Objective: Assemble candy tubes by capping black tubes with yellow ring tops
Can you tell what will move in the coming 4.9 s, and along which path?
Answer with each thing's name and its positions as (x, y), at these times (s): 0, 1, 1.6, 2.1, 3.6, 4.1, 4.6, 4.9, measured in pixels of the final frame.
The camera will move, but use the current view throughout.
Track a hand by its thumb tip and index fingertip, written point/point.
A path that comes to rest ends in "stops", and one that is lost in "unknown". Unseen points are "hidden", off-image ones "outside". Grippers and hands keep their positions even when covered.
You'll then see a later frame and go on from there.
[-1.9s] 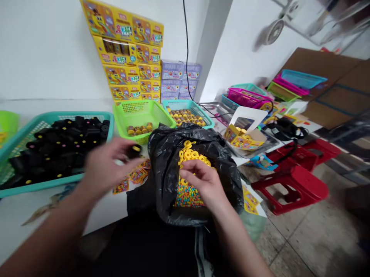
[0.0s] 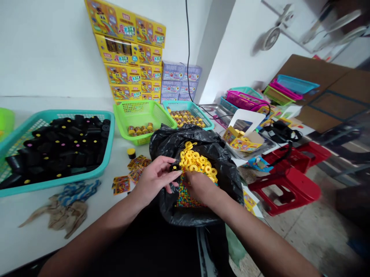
black candy tube: (174, 167) (181, 177) (179, 181) (179, 181) (183, 178) (185, 181) (188, 183) (189, 185)
yellow ring top: hidden (194, 177) (187, 180) (186, 179) (190, 177) stops
left hand: (181, 172)/(176, 164) (190, 185)/(184, 175) (195, 190)/(188, 181) (194, 187)/(186, 179) (194, 183)/(189, 184) (190, 169)/(187, 179) stops
right hand: (188, 186)/(185, 180) (195, 179)/(198, 183) (187, 180)/(194, 187) (186, 178)/(186, 178) (194, 171)/(198, 176) (189, 169)/(190, 173) stops

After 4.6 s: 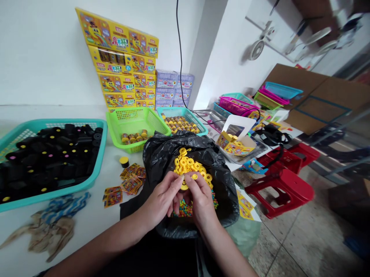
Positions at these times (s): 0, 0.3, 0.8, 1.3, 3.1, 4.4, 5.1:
black candy tube: (182, 192) (183, 194) (175, 191) hidden (115, 181) stops
yellow ring top: (184, 185) (185, 187) (177, 184) (160, 198) (113, 177) stops
black candy tube: hidden hidden hidden hidden outside (174, 196) (166, 181)
left hand: (183, 178)/(183, 187) (185, 178)/(184, 189) (175, 177)/(176, 189) (163, 184)/(162, 195) (67, 166)/(58, 165) (184, 204)/(185, 190) (176, 186)/(171, 179)
right hand: (186, 176)/(185, 180) (184, 177)/(184, 183) (186, 180)/(180, 180) (166, 189)/(168, 186) (159, 188)/(162, 192) (183, 195)/(183, 189) (186, 184)/(182, 176)

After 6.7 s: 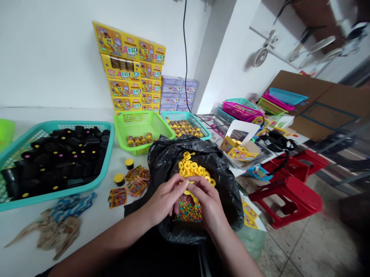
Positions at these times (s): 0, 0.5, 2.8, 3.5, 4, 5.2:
yellow ring top: (187, 189) (190, 191) (146, 159) stops
black candy tube: hidden hidden hidden hidden (112, 159) (187, 196)
left hand: (188, 182)/(188, 189) (189, 181)/(187, 192) (53, 158)/(47, 161) (88, 161)/(87, 162) (118, 158)/(119, 158) (188, 205)/(188, 190)
right hand: (189, 183)/(188, 181) (192, 182)/(191, 188) unknown

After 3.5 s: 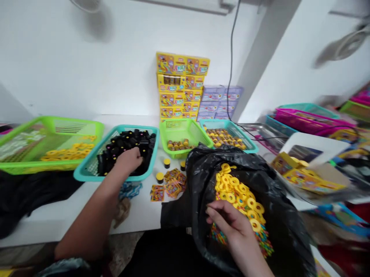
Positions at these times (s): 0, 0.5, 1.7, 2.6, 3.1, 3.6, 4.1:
black candy tube: hidden (160, 160) (227, 214) (218, 199) (234, 213) (229, 209) (230, 211)
yellow ring top: hidden hidden hidden (234, 200) (246, 217) (239, 211) (239, 212)
left hand: (141, 158)/(140, 158) (165, 159)/(164, 159) (229, 225)/(229, 208) (230, 207)/(223, 202) (248, 227)/(244, 220) (239, 220)/(236, 214) (238, 220)/(236, 218)
right hand: (208, 208)/(207, 209) (210, 205)/(210, 204) (227, 212)/(230, 210) (235, 198)/(236, 200) (244, 207)/(247, 210) (240, 204)/(236, 209) (240, 206)/(237, 211)

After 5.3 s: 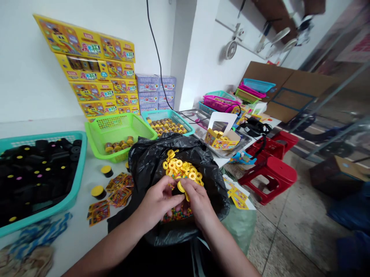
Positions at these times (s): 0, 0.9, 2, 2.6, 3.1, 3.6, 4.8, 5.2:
black candy tube: (175, 189) hidden (176, 193) (143, 207) (82, 231) (83, 228) stops
yellow ring top: (182, 187) (181, 190) (179, 184) (151, 199) (81, 225) (76, 226) stops
left hand: (184, 192)/(180, 189) (178, 185)/(176, 194) (174, 183)/(173, 193) (155, 203)/(149, 205) (89, 229)/(83, 226) outside (161, 181)/(162, 187) (168, 196)/(171, 184)
right hand: (180, 180)/(172, 184) (179, 182)/(174, 186) (176, 187)/(176, 187) (163, 195)/(163, 190) (154, 197)/(157, 199) (158, 196)/(158, 199) (178, 198)/(172, 197) (171, 201)/(173, 191)

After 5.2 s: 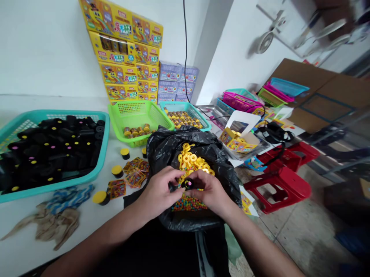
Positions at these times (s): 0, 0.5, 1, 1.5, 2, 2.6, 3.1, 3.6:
black candy tube: (186, 184) (168, 163) (175, 172) (182, 178) (183, 180) hidden hidden (191, 186)
yellow ring top: hidden hidden (190, 170) (189, 175) (190, 179) (191, 180) (192, 175) (192, 181)
left hand: (185, 187)/(188, 176) (179, 164)/(173, 164) (185, 175)/(179, 174) (194, 182)/(187, 180) (198, 186)/(188, 183) (191, 172)/(187, 181) (196, 175)/(191, 182) (191, 174)/(186, 184)
right hand: (185, 192)/(188, 183) (189, 176)/(187, 172) (190, 174)/(192, 174) (191, 175)/(188, 177) (188, 172)/(187, 178) (190, 169)/(191, 175) (194, 168)/(193, 175) (191, 170)/(189, 177)

